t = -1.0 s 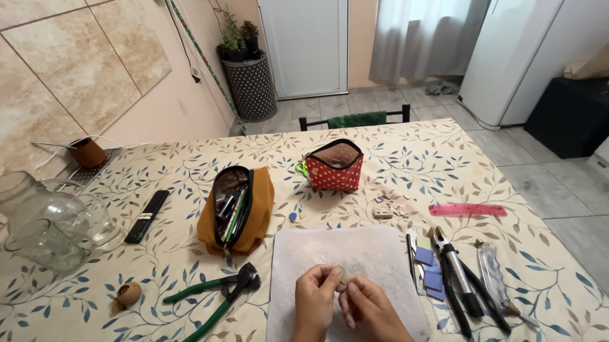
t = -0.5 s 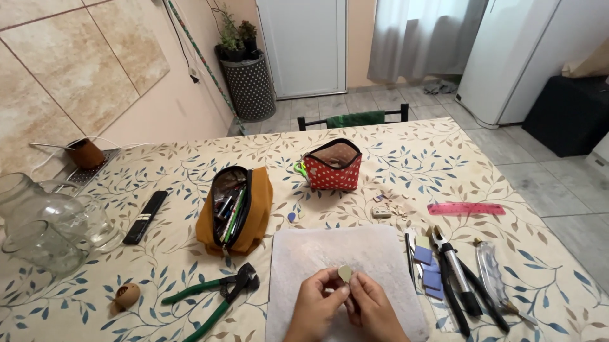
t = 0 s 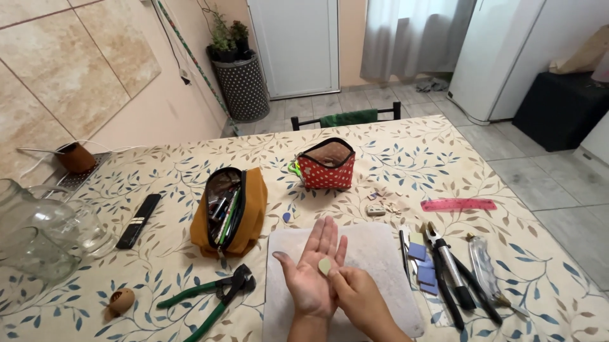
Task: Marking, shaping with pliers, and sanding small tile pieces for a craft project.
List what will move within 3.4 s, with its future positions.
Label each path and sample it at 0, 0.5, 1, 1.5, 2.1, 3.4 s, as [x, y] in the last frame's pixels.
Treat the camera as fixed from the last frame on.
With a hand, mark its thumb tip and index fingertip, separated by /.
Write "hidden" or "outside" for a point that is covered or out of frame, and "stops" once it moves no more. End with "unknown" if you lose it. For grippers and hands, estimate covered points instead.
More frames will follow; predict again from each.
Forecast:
small pale green teardrop tile: [324, 266] [323, 267] [321, 269] [319, 270] [329, 276] [347, 261]
left hand: [272, 254]/[323, 218] [271, 254]/[326, 222] [264, 255]/[315, 219] [263, 251]/[314, 218] [280, 246]/[336, 228] [345, 268]/[345, 261]
right hand: [329, 267]/[337, 295] [316, 338]/[321, 254] [327, 301]/[320, 266] [317, 322]/[318, 288] [331, 282]/[333, 271] [348, 269]/[337, 283]

